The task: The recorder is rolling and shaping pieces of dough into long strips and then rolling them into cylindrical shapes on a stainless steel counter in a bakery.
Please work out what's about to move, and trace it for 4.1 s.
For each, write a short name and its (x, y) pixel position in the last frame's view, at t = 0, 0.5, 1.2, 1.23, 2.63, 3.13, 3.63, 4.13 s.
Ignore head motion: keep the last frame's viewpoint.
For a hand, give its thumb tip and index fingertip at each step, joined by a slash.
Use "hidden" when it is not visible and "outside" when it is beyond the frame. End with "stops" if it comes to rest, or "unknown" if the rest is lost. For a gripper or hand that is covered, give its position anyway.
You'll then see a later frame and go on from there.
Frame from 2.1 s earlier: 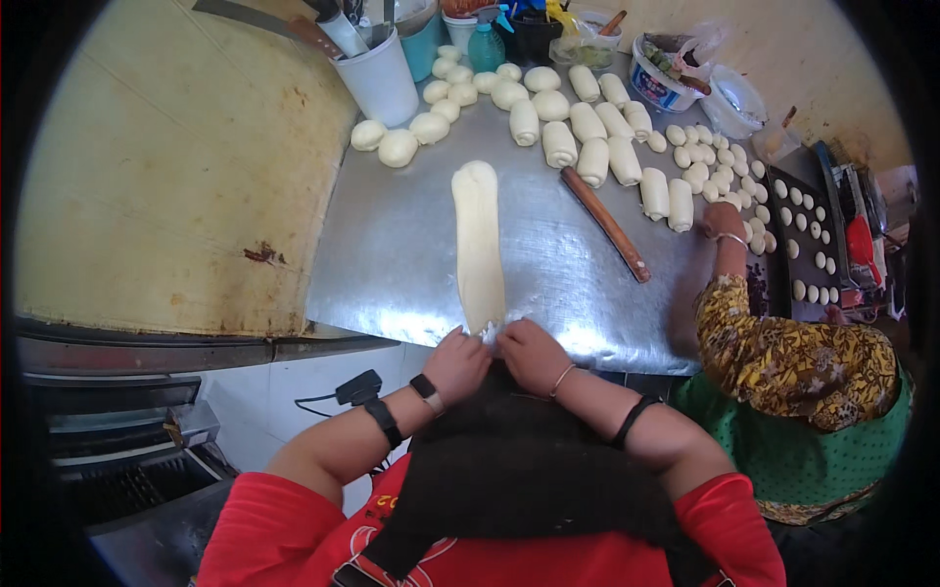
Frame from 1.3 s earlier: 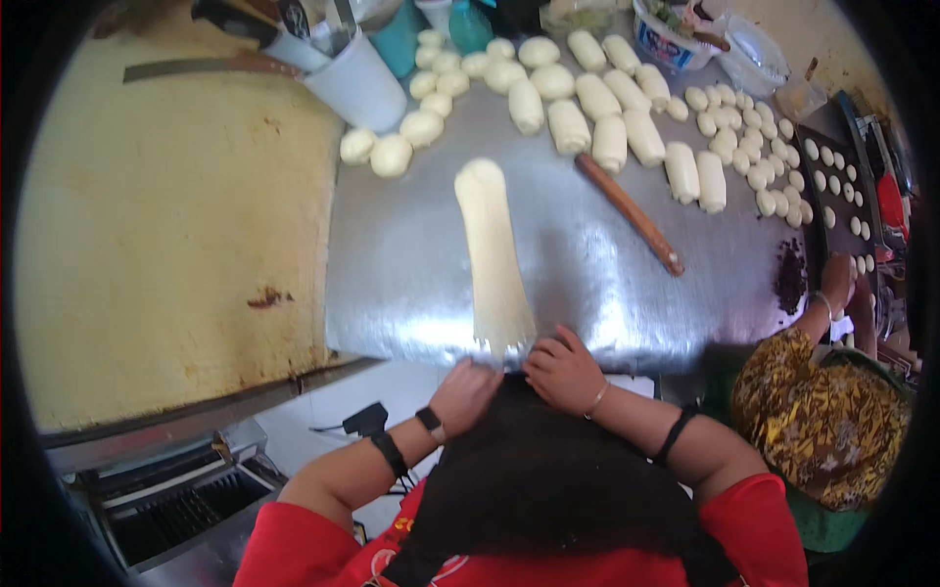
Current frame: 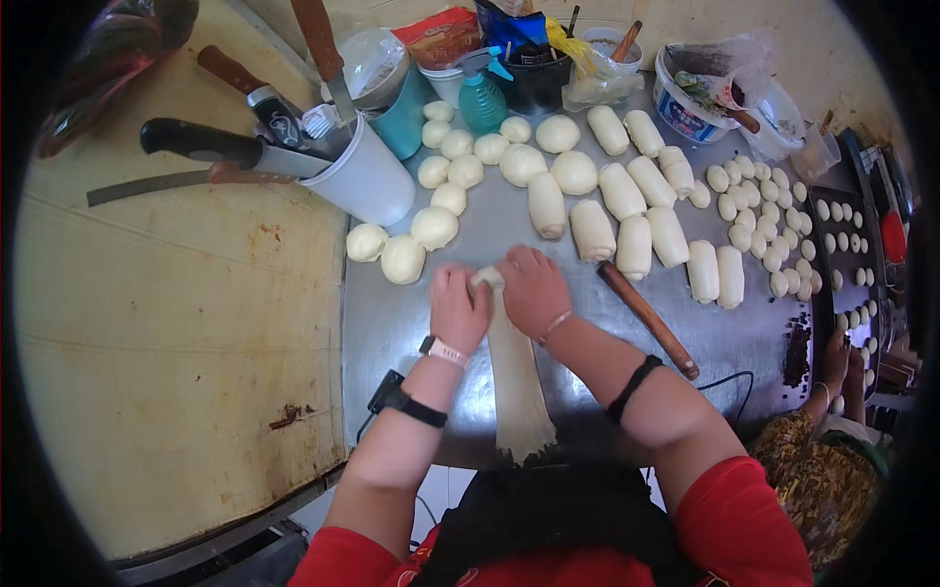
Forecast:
wooden rolling pin: (649, 318) (649, 318) (649, 318) (649, 318) (649, 318) (662, 402) (665, 349) (670, 334)
piece of white dough: (508, 340) (514, 359) (522, 400) (520, 402) (727, 343) (727, 357) stops
left hand: (482, 292)/(470, 264) (502, 357)/(494, 324) (522, 448)/(526, 434) (515, 440)/(518, 426) (439, 367)/(416, 348) (452, 374)/(422, 354) (564, 137)/(542, 115) (559, 147)/(547, 116)
right hand: (506, 291)/(501, 268) (524, 350)/(516, 322) (550, 441)/(548, 434) (548, 431)/(546, 421) (713, 340)/(754, 328) (636, 372)/(645, 358) (625, 374)/(635, 357) (625, 381)/(634, 361)

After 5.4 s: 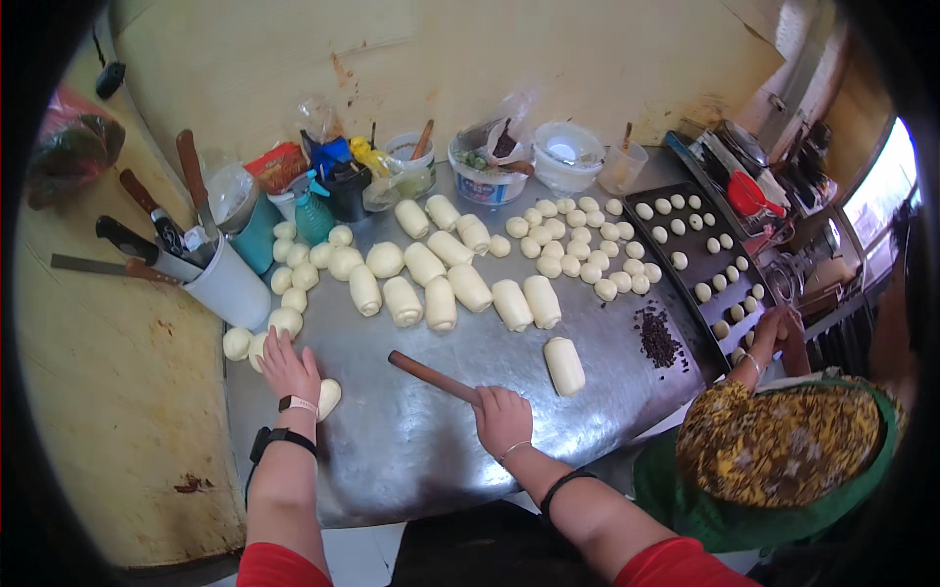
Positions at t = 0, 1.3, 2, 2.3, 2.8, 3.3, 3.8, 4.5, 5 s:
wooden rolling pin: (448, 384) (449, 384) (448, 375) (450, 374) (388, 469) (369, 412) (347, 360) (370, 432) (431, 517)
piece of white dough: (325, 398) (365, 449) (374, 444) (368, 438) (376, 444) stops
left hand: (315, 358)/(291, 338) (385, 487)/(348, 440) (382, 475)/(389, 481) (393, 448)/(370, 416) (368, 491)/(355, 470) (336, 412)/(313, 386) (314, 352)/(305, 330) (337, 394)/(315, 373) (392, 535)/(372, 502)
right hand: (478, 408)/(481, 390) (481, 406)/(481, 399) (478, 400)/(482, 383) (482, 399)/(485, 381) (424, 467)/(413, 449) (380, 401)/(380, 361) (360, 351)/(362, 323) (372, 376)/(379, 340) (469, 510)/(460, 491)

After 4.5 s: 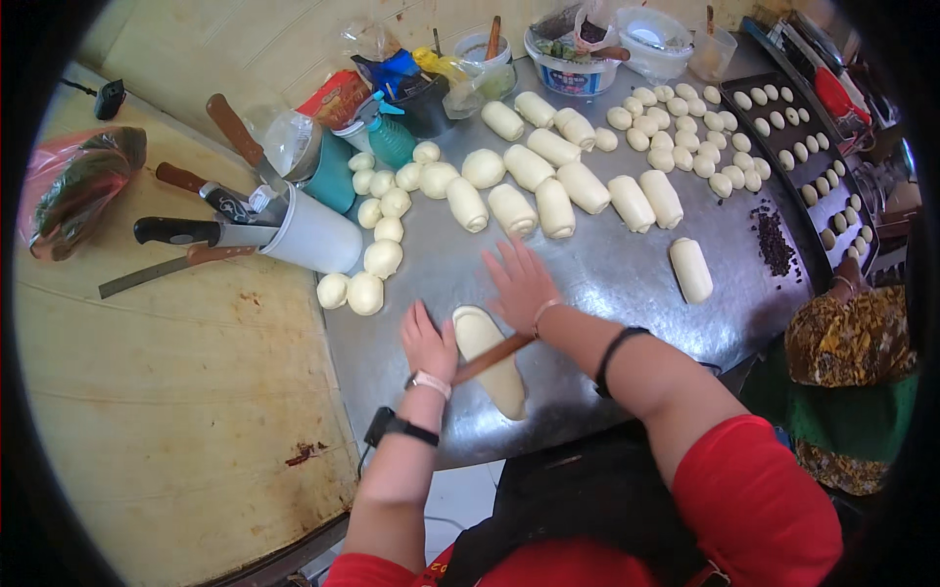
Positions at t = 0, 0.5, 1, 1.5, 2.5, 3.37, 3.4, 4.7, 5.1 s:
wooden rolling pin: (488, 358) (555, 446) (573, 284) (584, 274) stops
piece of white dough: (489, 361) (489, 361) (495, 375) (472, 399) (493, 342) (506, 356) (503, 358) (491, 342) (506, 366)
left hand: (448, 322)/(420, 303) (512, 466)/(492, 434) (467, 325)/(453, 314) (421, 365)/(408, 340) (544, 422)/(536, 401) (458, 346)/(447, 334) (455, 334)/(444, 322) (497, 368)/(486, 344) (526, 403)/(516, 377)
right hand: (485, 297)/(488, 257) (590, 433)/(583, 413) (588, 321)/(588, 299) (418, 369)/(417, 346) (551, 420)/(541, 398) (483, 315)/(485, 300) (476, 311)/(478, 296) (516, 356)/(497, 339) (537, 387)/(522, 373)

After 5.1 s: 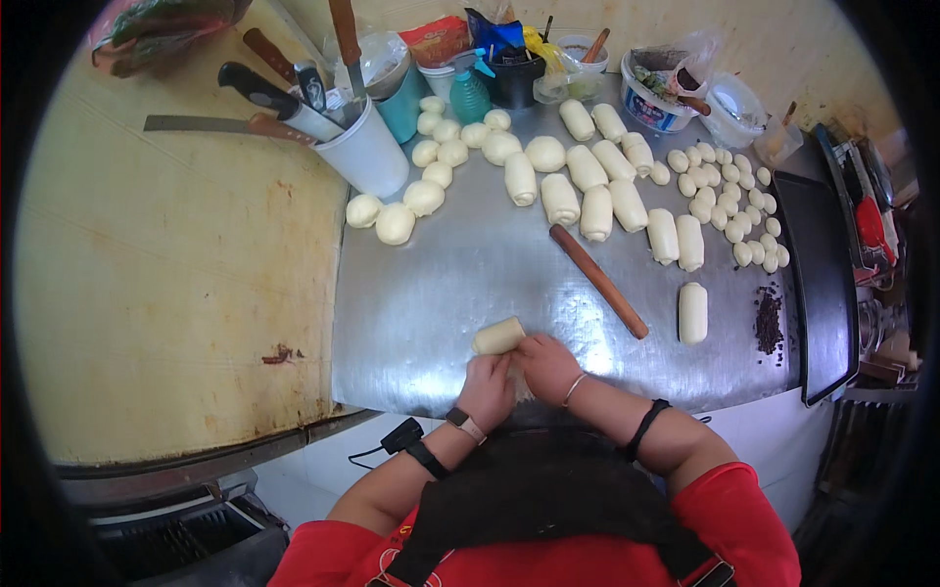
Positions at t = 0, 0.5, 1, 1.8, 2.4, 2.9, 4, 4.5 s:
wooden rolling pin: (599, 280) (599, 280) (594, 287) (585, 298) (578, 306) (583, 294) hidden hidden
piece of white dough: (499, 338) (508, 365) (497, 408) (663, 281) (663, 281) (663, 281) hidden hidden
piece of white dough: (545, 154) (545, 154) (545, 154) (545, 154) (543, 155) (463, 335) hidden hidden
left hand: (506, 378)/(506, 350) (502, 401)/(503, 395) (433, 348)/(427, 337) (493, 229)/(483, 202) (536, 168)/(537, 138) (477, 382)/(456, 337) (473, 401)/(440, 371) (391, 565)/(381, 560)
right hand: (522, 366)/(512, 348) (531, 390)/(526, 375) (508, 423)/(489, 397) (606, 332)/(615, 306) (598, 339)/(602, 316) (603, 325)/(608, 302) (555, 347)/(565, 332) (548, 326)/(556, 297)

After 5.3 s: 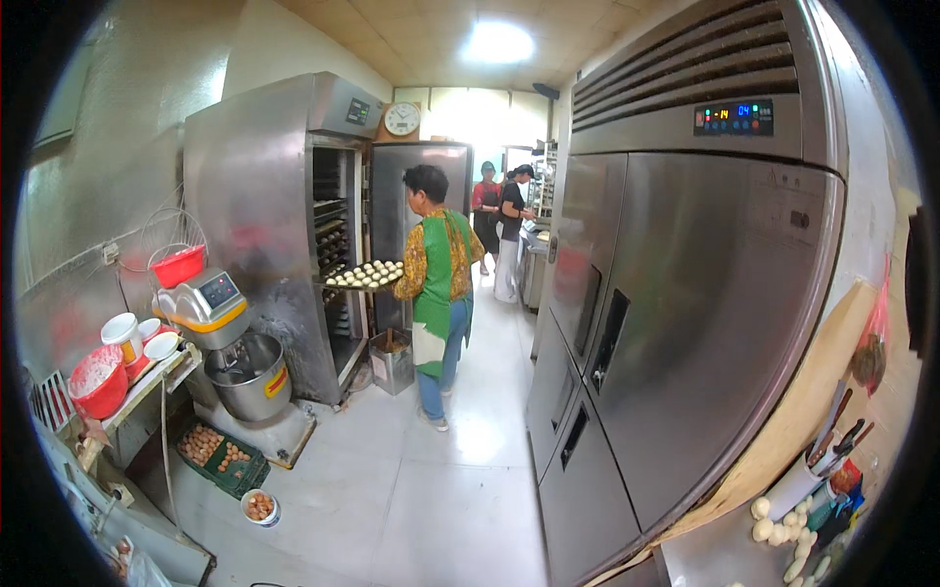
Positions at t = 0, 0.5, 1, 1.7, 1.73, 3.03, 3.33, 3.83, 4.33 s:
left hand: (385, 570)/(379, 559) (381, 581)/(373, 574) (372, 582)/(363, 579) (364, 585)/(354, 584) (364, 585)/(354, 584) unknown

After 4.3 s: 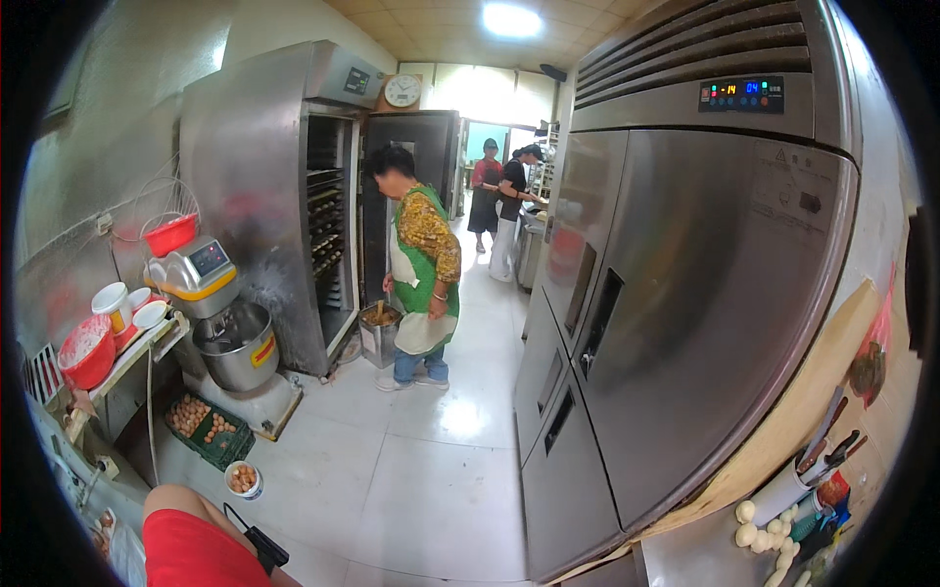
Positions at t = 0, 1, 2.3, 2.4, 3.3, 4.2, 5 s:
piece of white dough: outside outside outside outside outside (746, 581) outside
left hand: outside/(406, 581) outside/(415, 579) (470, 581)/(477, 568) (508, 582)/(525, 556) outside (746, 575)/(765, 549) outside/(733, 574)

